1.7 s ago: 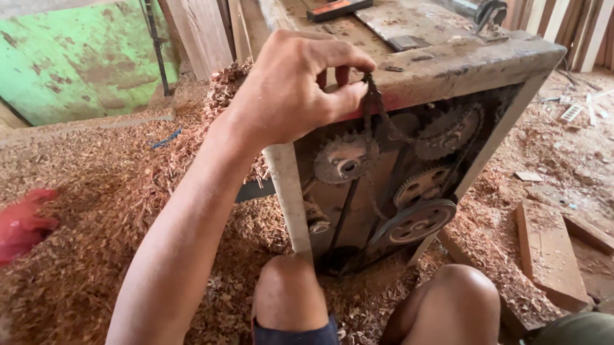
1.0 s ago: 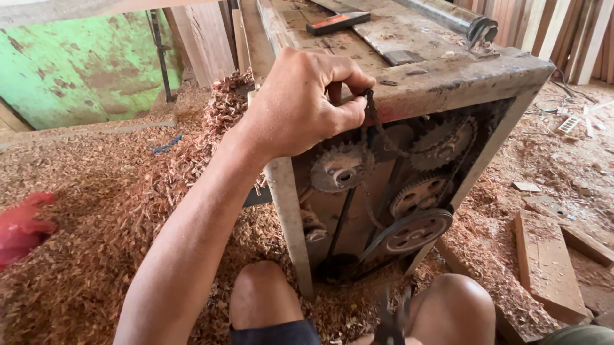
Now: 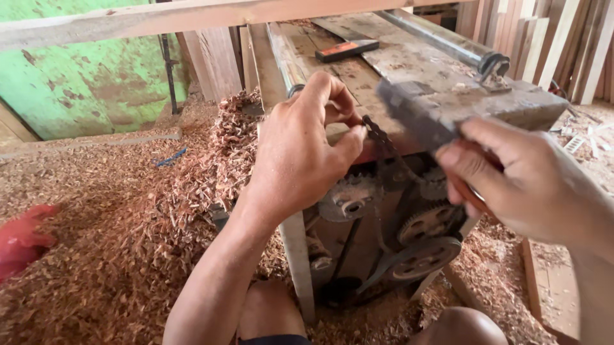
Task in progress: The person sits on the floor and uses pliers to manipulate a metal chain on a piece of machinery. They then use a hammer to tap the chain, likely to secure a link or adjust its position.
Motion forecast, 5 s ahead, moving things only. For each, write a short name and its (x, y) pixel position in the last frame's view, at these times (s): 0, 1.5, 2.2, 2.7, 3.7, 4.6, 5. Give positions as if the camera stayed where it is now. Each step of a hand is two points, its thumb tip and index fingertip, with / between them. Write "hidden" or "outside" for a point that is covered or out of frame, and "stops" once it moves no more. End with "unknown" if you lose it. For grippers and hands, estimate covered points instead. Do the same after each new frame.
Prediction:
metal roller chain: (381, 139) (376, 143) (377, 141) (375, 152) (390, 191) (384, 197) (377, 197)
orange-handled pliers: (441, 142) (425, 133) (454, 103) (451, 63) (449, 96) stops
small chain link plate: (398, 114) (398, 114) (398, 114) (398, 114) (398, 114) (400, 124) (401, 129)
left hand: (355, 128)/(344, 105) (349, 131)/(308, 53) (352, 128)/(313, 52) (349, 133)/(344, 73) (380, 210)/(365, 163) (374, 213)/(376, 195) (367, 211)/(370, 194)
right hand: (447, 162)/(446, 177) (434, 149)/(434, 135) (457, 125)/(456, 119) (448, 82)/(477, 85) (404, 195)/(401, 180) (412, 149)/(403, 113) (413, 132)/(415, 132)

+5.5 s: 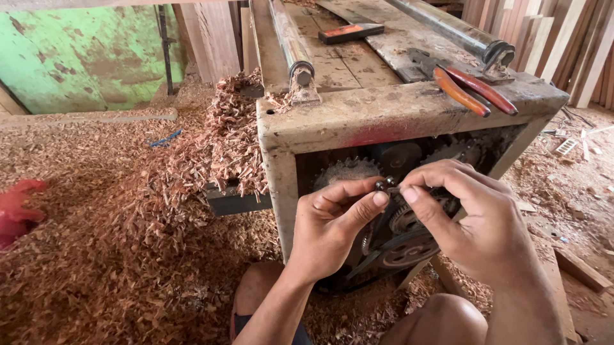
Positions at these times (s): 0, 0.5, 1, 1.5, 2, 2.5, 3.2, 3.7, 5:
metal roller chain: (386, 185) (386, 188) (378, 192) (373, 188) (371, 188) (366, 196) (363, 202) stops
left hand: (377, 202)/(380, 186) (378, 205)/(381, 188) (374, 205)/(376, 191) (362, 198)/(368, 187) (363, 199)/(365, 191) (356, 201)/(359, 191) (357, 208)/(360, 202) (356, 208)/(357, 199) (357, 215)/(357, 203)
right hand: (413, 197)/(412, 188) (404, 194)/(406, 185) (392, 195)/(396, 185) (386, 194)/(381, 181) (384, 201)/(381, 181) (376, 209)/(375, 189) (376, 214)/(375, 197) (374, 210)/(374, 197) (371, 206)/(371, 197)

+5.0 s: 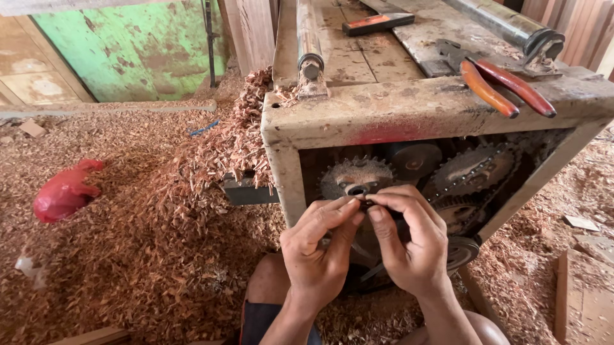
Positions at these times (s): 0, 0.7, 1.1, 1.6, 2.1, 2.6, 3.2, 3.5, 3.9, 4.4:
metal roller chain: (365, 203) (361, 205) (364, 205) (364, 207) (365, 209) (365, 216) (355, 210) (354, 209) (351, 216) (351, 217)
left hand: (357, 215)/(357, 203) (360, 218)/(353, 207) (359, 220)/(349, 197) (360, 212)/(361, 207) (359, 214)/(358, 208) (358, 223)/(363, 217) (349, 214)/(357, 204) (348, 215)/(353, 203) (345, 225)/(357, 214) (337, 219)/(352, 218)
right hand: (372, 207)/(373, 198) (374, 203)/(370, 197) (376, 202)/(375, 198) (374, 205)/(371, 202) (380, 210)/(371, 201) (379, 225)/(373, 205) (367, 218)/(368, 199) (365, 221)/(366, 195) (367, 222)/(363, 205) (363, 221)/(359, 208)

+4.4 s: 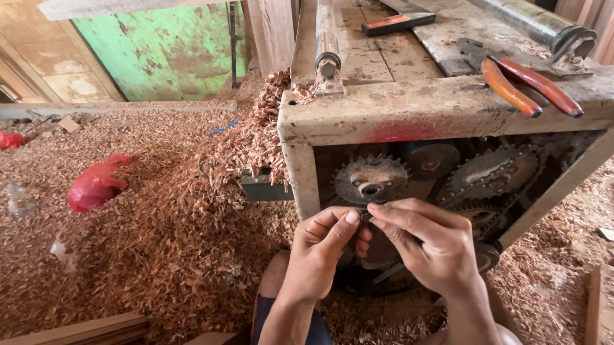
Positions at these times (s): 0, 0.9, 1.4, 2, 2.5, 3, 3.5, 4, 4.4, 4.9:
metal roller chain: (366, 216) (365, 213) (367, 217) (367, 223) (370, 214) (381, 214) (383, 217) (376, 219) stops
left hand: (351, 217)/(366, 217) (353, 216)/(367, 215) (362, 227)/(364, 215) (353, 214)/(357, 208) (359, 218)/(363, 207) (372, 223)/(377, 207) (380, 225)/(381, 210) (364, 217)/(369, 212) (374, 220)/(378, 213) (371, 220)/(378, 211)
right hand: (377, 219)/(374, 206) (378, 222)/(373, 213) (381, 230)/(378, 214) (377, 236)/(374, 197) (378, 226)/(380, 212) (388, 217)/(387, 214) (393, 222)/(392, 213) (388, 228)/(383, 209) (393, 224)/(388, 212) (395, 224)/(389, 212)

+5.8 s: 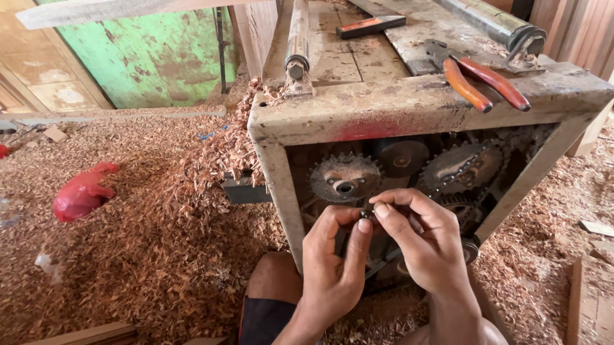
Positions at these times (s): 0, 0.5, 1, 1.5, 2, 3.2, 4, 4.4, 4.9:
metal roller chain: (367, 214) (363, 206) (364, 209) (367, 209) (364, 207) (369, 206) (367, 200) (371, 202) (381, 180)
left hand: (366, 222)/(366, 217) (356, 212)/(359, 209) (356, 216)/(360, 213) (361, 218)/(365, 212) (359, 211)/(362, 205) (358, 204)/(363, 197) (351, 195)/(362, 192) (350, 188)/(362, 184) (371, 178)/(377, 170)
right hand: (384, 209)/(375, 203) (382, 214)/(378, 205) (378, 216)/(379, 210) (381, 217)/(383, 212) (375, 215)/(380, 210) (374, 218)/(380, 211) (368, 214)/(374, 200) (371, 221)/(385, 189) (381, 196)/(387, 176)

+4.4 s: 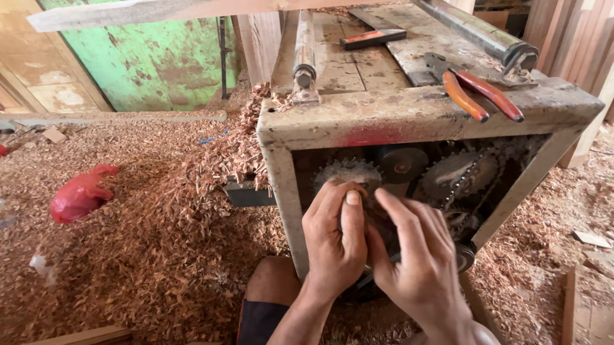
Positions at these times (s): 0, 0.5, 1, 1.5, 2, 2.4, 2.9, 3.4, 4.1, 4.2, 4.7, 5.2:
metal roller chain: (372, 206) (383, 185) (380, 175) (375, 182) (362, 167) (370, 135) (381, 113) (382, 132) (384, 124) (384, 125) (382, 124) (374, 122)
orange-handled pliers: (463, 84) (463, 84) (463, 84) (463, 84) (463, 84) (457, 82) (462, 74) (478, 69) (457, 82) (456, 82) (449, 94) (463, 93)
left hand: (352, 192)/(363, 189) (373, 182)/(379, 176) (377, 189)/(375, 164) (375, 187)/(371, 170) (361, 168)/(360, 155) (372, 143)/(367, 124) (377, 92)/(369, 89) (370, 115)/(366, 98) (367, 108)/(364, 97) (366, 106)/(362, 101) (364, 108)/(361, 98) (359, 104)/(355, 106)
right hand: (372, 225)/(386, 194) (382, 200)/(388, 181) (389, 186)/(393, 172) (385, 190)/(390, 181) (388, 196)/(382, 180) (464, 114)/(501, 96) (482, 115)/(494, 88) (491, 90)/(512, 62) (462, 103)/(483, 73) (460, 104)/(478, 65) (455, 111)/(467, 76) (473, 112)/(483, 78)

